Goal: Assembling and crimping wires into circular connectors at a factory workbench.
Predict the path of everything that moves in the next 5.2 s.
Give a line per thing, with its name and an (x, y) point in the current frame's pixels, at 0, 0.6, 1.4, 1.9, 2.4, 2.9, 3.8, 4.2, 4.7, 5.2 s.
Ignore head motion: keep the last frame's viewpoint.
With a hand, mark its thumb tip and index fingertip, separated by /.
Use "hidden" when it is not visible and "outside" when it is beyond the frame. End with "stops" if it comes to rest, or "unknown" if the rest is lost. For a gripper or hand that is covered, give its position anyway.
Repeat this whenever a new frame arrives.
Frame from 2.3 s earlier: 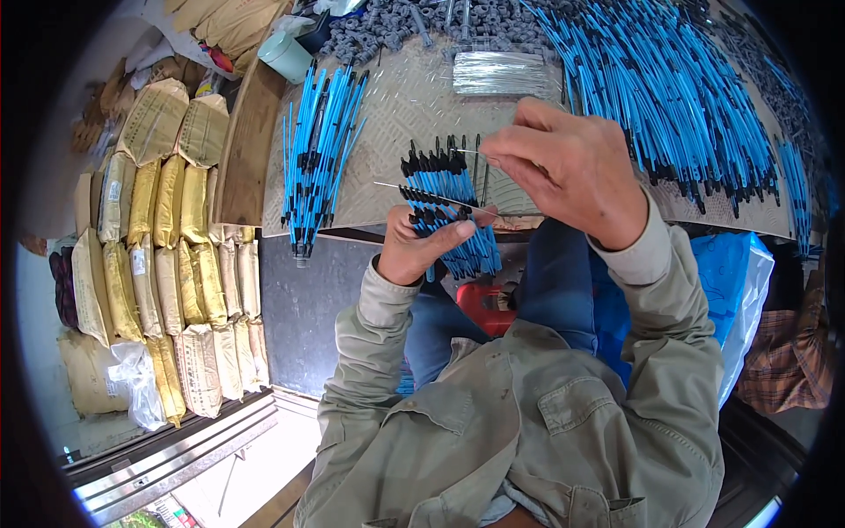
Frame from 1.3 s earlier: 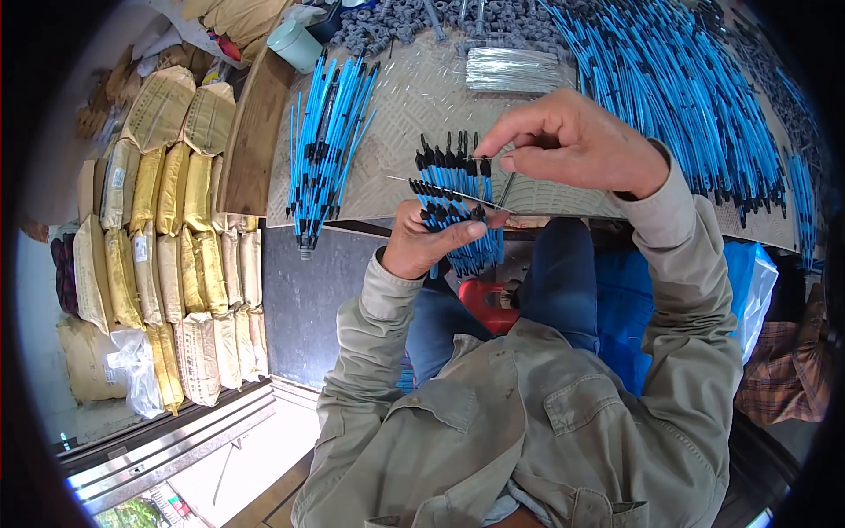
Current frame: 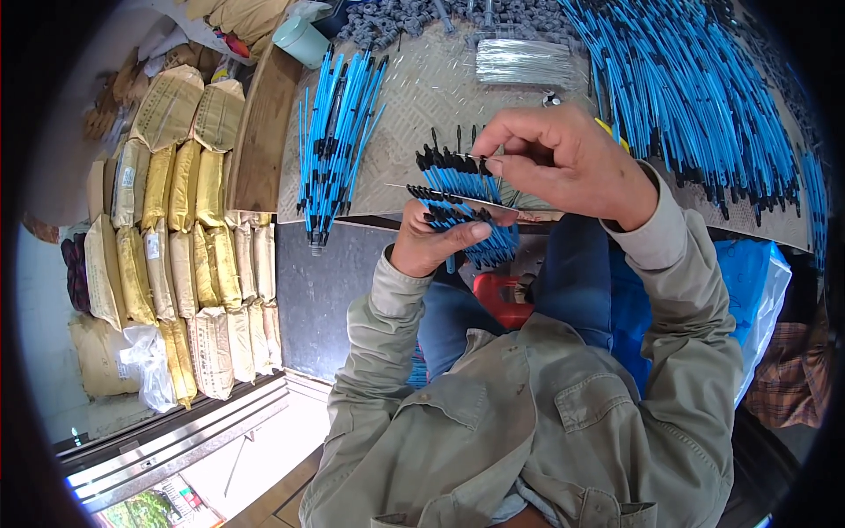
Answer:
bundle of blue and black ribs: (465, 206) (464, 209) (466, 209) (463, 208) (458, 204) (457, 206) (455, 215) (440, 209) (445, 220) (458, 204)
thin metal wire: (475, 157) (459, 157) (453, 164) (453, 165) hidden hidden hidden hidden hidden (449, 174)
left hand: (489, 230)/(497, 202) (490, 235)/(496, 203) (492, 237)/(501, 204) (491, 239)/(498, 212) (487, 236)/(492, 212) (486, 236)/(492, 209) (477, 253)/(487, 226) (473, 247)/(480, 219) (473, 258)/(483, 233) (482, 249)/(492, 224)
right hand: (499, 166)/(490, 159) (484, 167)/(467, 148) (481, 176)/(456, 155) (479, 168)/(454, 150) (465, 177)/(444, 163) (446, 175)/(426, 162) (451, 189)/(433, 175) (450, 188)/(428, 172) (449, 200)/(427, 184) (462, 162)/(459, 144)

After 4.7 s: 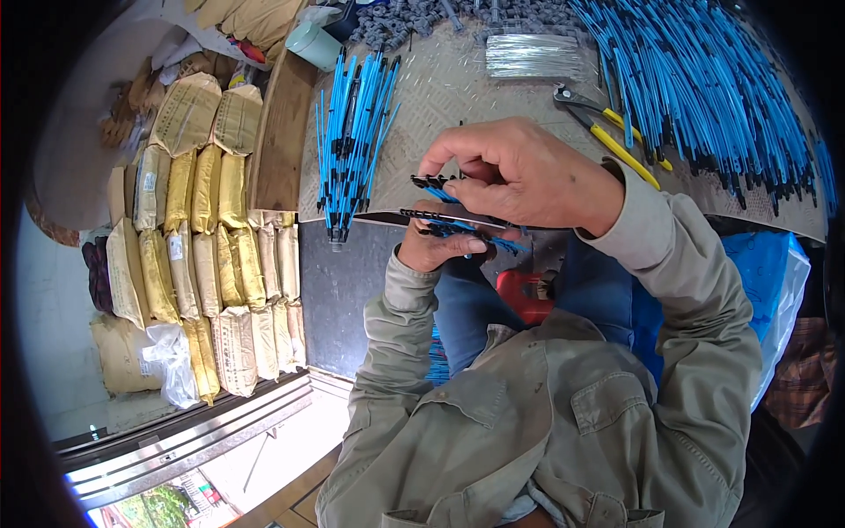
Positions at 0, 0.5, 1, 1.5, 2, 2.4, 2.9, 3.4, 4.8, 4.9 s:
bundle of blue and black ribs: (459, 214) (473, 198) (488, 197) (496, 226) (489, 227) (497, 220) (496, 222) stops
thin metal wire: hidden (463, 169) (487, 176) (528, 250) (495, 220) (504, 208) (506, 217) (507, 255) (504, 275) (505, 274)
left hand: (488, 251)/(498, 226) (498, 242)/(506, 218) (508, 248)/(518, 220) (510, 276)/(525, 228) (482, 306)/(510, 239) (464, 329)/(474, 237) (464, 259)/(483, 177) (475, 209)/(514, 173) (467, 225)/(511, 173) (470, 219)/(511, 172)
right hand: (461, 193)/(439, 178) (470, 155)/(468, 138) (508, 192)/(472, 153) (502, 203)/(468, 167) (495, 187)/(467, 161) (493, 183)/(469, 159) (492, 159)/(473, 136) (536, 51)/(540, 50) (548, 131)/(535, 125) (547, 127)/(535, 123)

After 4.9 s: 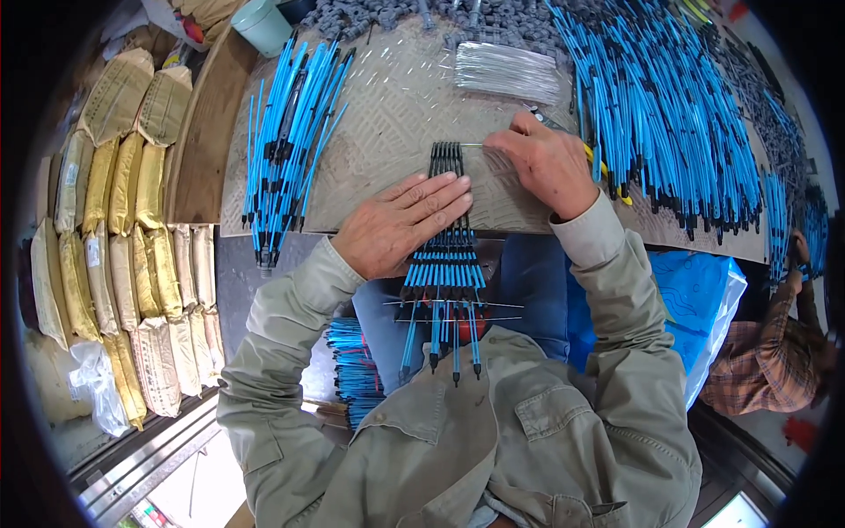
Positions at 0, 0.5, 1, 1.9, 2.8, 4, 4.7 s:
bundle of blue and black ribs: (445, 253) (453, 256) (442, 271) (447, 267) (458, 260) (546, 269) (548, 299)
thin metal wire: (454, 304) (475, 290) (468, 247) (443, 235) hidden hidden hidden
thin metal wire: (473, 144) (445, 146) hidden hidden hidden hidden hidden
left hand: (415, 241)/(469, 195) (423, 242)/(474, 198) (444, 268)/(479, 197) (442, 246)/(475, 192) (471, 253)/(469, 189) (537, 313)/(543, 295) (391, 26)/(369, 14)
right hand: (509, 149)/(497, 143) (479, 146)/(473, 137) (463, 319)/(449, 292) (456, 316)/(432, 300) (469, 217)/(475, 211) (538, 271)/(521, 255) (536, 288)/(521, 279)

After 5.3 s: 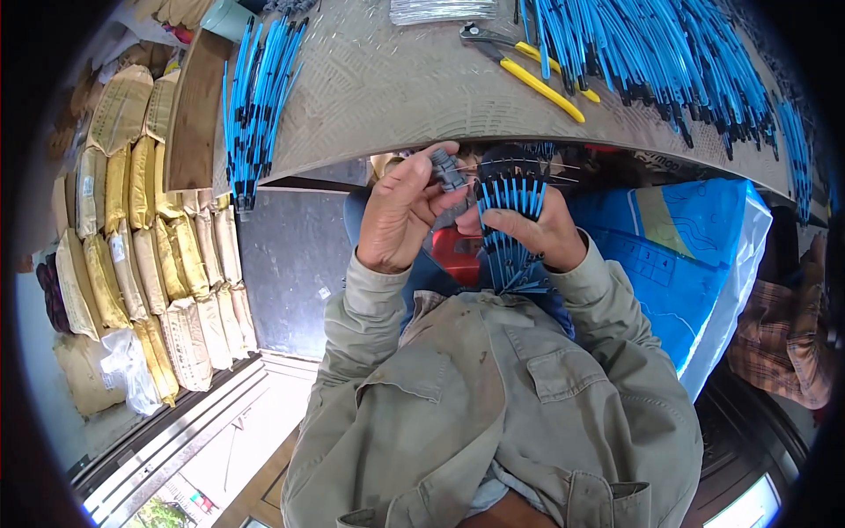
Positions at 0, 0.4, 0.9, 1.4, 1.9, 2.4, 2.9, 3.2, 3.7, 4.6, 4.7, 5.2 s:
bundle of blue and black ribs: (511, 227) (510, 231) (512, 236) (513, 233) (514, 234) (511, 236) (499, 238) (504, 243) (502, 258) (494, 268) stops
gray plastic circular connector: (448, 172) (454, 170) (458, 177) (467, 173) (473, 167) (464, 175) (455, 176) (455, 188) (452, 214) (443, 238) (446, 237) (452, 244)
left hand: (428, 162)/(449, 144) (423, 162)/(447, 144) (436, 184)/(452, 147) (475, 207)/(450, 151) (473, 203)/(461, 150) (477, 204)/(455, 153) (453, 198)/(446, 161) (459, 212)/(445, 169) (435, 227)/(454, 189) (430, 257)/(451, 215) (433, 257)/(456, 218) (439, 260)/(463, 223)
right hand: (489, 218)/(474, 198) (488, 224)/(474, 203) (488, 233)/(472, 208) (488, 229)/(480, 201) (490, 225)/(483, 198) (487, 228)/(479, 202) (483, 222)/(478, 189) (483, 228)/(485, 199) (485, 240)/(471, 200) (478, 248)/(465, 221) (480, 247)/(465, 225) (483, 264)/(478, 241)

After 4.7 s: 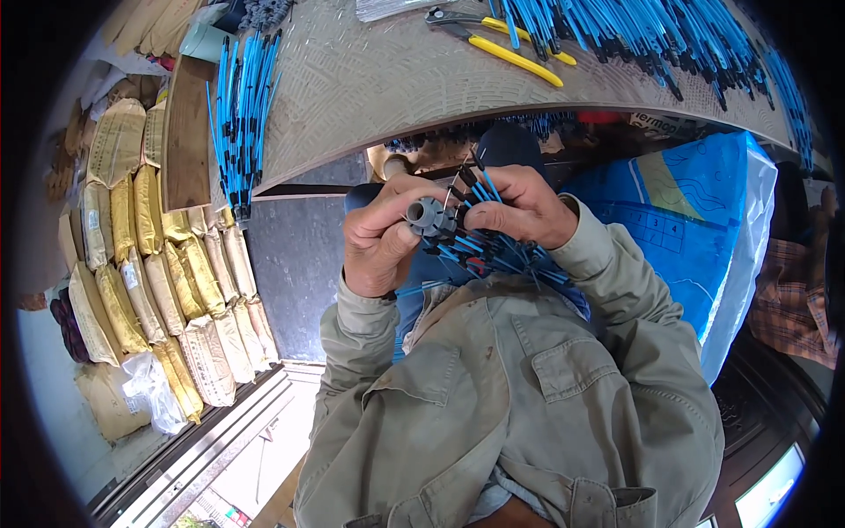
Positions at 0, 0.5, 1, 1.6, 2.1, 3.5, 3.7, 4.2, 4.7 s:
bundle of blue and black ribs: (488, 244) (488, 249) (493, 255) (513, 226) (471, 221) (488, 224) (487, 205) (501, 203) (501, 222)
gray plastic circular connector: (429, 218) (436, 224) (443, 235) (475, 195) (420, 192) (429, 195) (425, 173) (435, 141) (449, 140)
left hand: (416, 238)/(440, 200) (422, 241)/(446, 203) (423, 253)/(445, 212) (476, 246)/(473, 170) (434, 218)/(416, 171) (446, 209)/(428, 171) (449, 187)/(428, 154) (461, 160)/(436, 138) (473, 176)/(449, 141)
right hand: (467, 225)/(452, 206) (470, 241)/(466, 220) (473, 258)/(471, 233) (479, 245)/(505, 221) (446, 229)/(470, 210) (466, 234)/(451, 176) (476, 238)/(482, 130) (532, 259)/(562, 192) (499, 323)/(471, 301)

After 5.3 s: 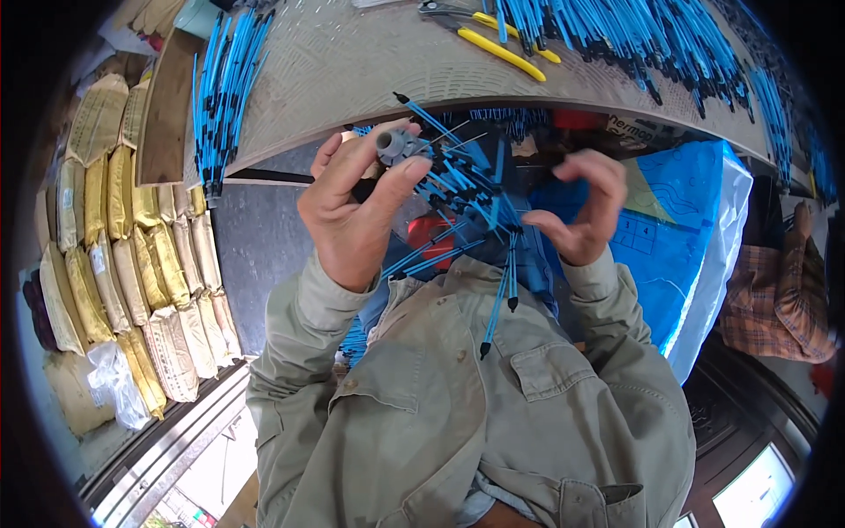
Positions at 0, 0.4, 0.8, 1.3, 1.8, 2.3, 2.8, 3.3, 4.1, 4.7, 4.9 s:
bundle of blue and black ribs: (469, 195) (458, 188) (446, 183) (450, 188) (451, 184) (452, 181) (471, 184) (484, 194) (475, 180) (461, 180) (463, 177)
gray plastic circular connector: (396, 147) (392, 156) (372, 145) (380, 148) (388, 148) (379, 142) (412, 135) (434, 127) (431, 126) (417, 132) (417, 136)
left hand: (426, 171)/(411, 133) (420, 177)/(408, 143) (400, 166)/(389, 135) (407, 165)/(395, 135) (413, 167)/(400, 135) (409, 162)/(395, 133) (436, 162)/(419, 126) (458, 160)/(434, 121) (457, 159)/(435, 120) (442, 158)/(423, 119) (443, 161)/(426, 122)
right hand: (523, 214)/(574, 164) (469, 212)/(485, 107) (461, 167)/(446, 114) (464, 161)/(464, 141) (480, 161)/(473, 128) (499, 160)/(493, 138) (520, 171)/(505, 157) (530, 171)/(521, 153) (504, 169)/(501, 143) (479, 168)/(487, 137) (474, 164)/(484, 134)

